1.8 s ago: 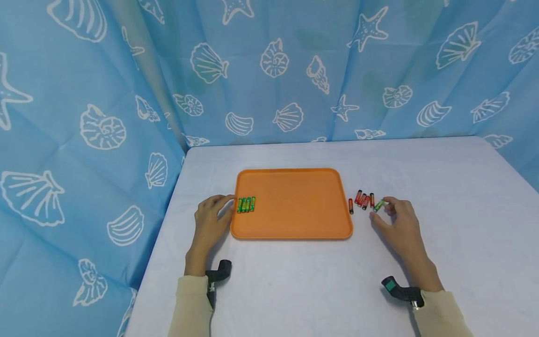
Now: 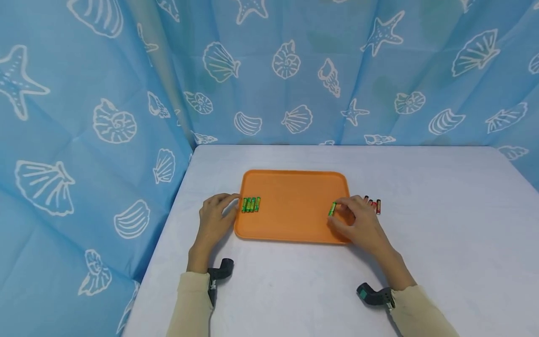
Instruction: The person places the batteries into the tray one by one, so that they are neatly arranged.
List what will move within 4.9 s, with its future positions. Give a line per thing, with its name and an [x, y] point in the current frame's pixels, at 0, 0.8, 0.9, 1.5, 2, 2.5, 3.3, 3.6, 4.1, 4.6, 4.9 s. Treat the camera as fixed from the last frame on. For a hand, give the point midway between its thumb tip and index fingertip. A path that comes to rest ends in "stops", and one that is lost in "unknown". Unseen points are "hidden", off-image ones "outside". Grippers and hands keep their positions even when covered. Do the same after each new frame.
green battery: [333, 209] [313, 211] [308, 209] [286, 204] [273, 203] [269, 203] [262, 204] stops
right hand: [334, 210] [314, 212] [309, 210] [289, 206] [276, 204] [272, 204] [266, 205] [268, 204] [290, 208] [325, 212] [346, 210]

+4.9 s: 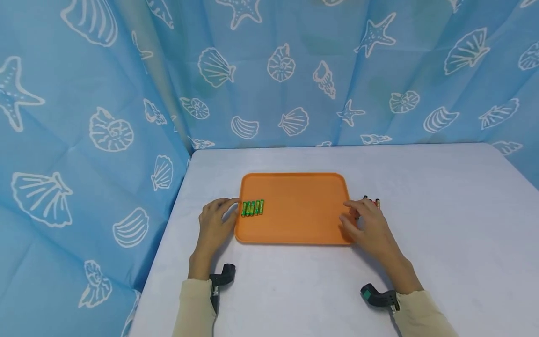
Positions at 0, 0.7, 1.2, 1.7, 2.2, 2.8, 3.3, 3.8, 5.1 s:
red battery: [355, 211] [355, 211] [356, 210] [356, 211] [360, 209] [332, 209] [319, 212] [300, 209] [268, 206]
right hand: [344, 210] [359, 209] [355, 210] [356, 212] [359, 210] [333, 211] [320, 213] [303, 209] [271, 207]

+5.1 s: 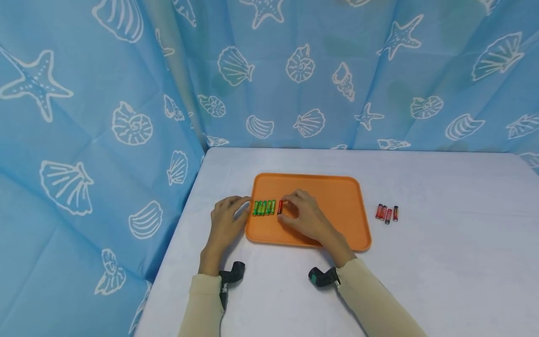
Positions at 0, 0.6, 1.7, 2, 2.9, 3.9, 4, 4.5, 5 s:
right hand: [283, 208] [281, 207] [298, 211] [318, 211] [364, 215] [393, 217] stops

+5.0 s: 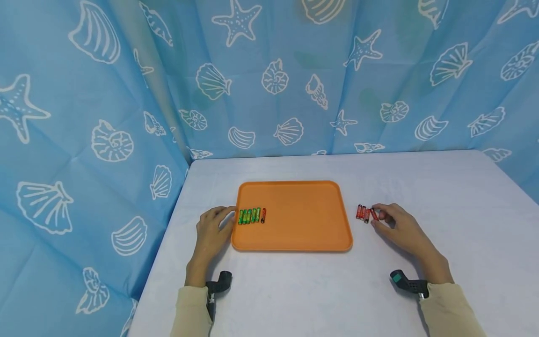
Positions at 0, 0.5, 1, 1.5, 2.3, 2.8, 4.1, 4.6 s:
red battery: [374, 214] [374, 216] [376, 213] [374, 215] [376, 216] [374, 216] [315, 220] [291, 217]
right hand: [372, 214] [372, 215] [373, 213] [374, 216] [373, 215] [372, 216] [315, 221] [292, 218]

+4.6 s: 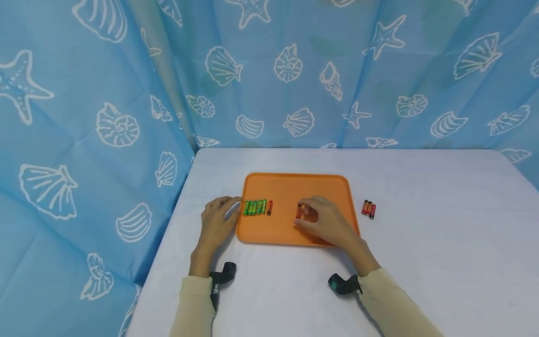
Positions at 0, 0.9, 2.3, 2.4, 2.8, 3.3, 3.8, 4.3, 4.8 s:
red battery: [299, 212] [277, 208] stops
right hand: [300, 213] [279, 210] [312, 209] [317, 209] [342, 211] [369, 210] [372, 211] [374, 212] [374, 215]

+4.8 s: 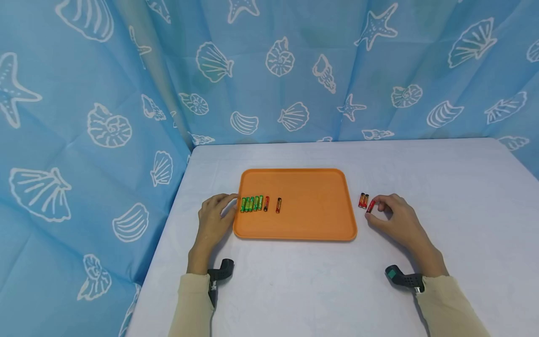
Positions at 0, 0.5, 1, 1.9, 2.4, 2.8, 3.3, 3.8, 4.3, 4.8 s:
red battery: [371, 206] [358, 204] [324, 210] [288, 206] [283, 206] [281, 206] [279, 208] stops
right hand: [370, 209] [358, 207] [327, 212] [291, 209] [287, 208] [284, 208] [283, 209] [296, 205] [338, 201] [365, 202]

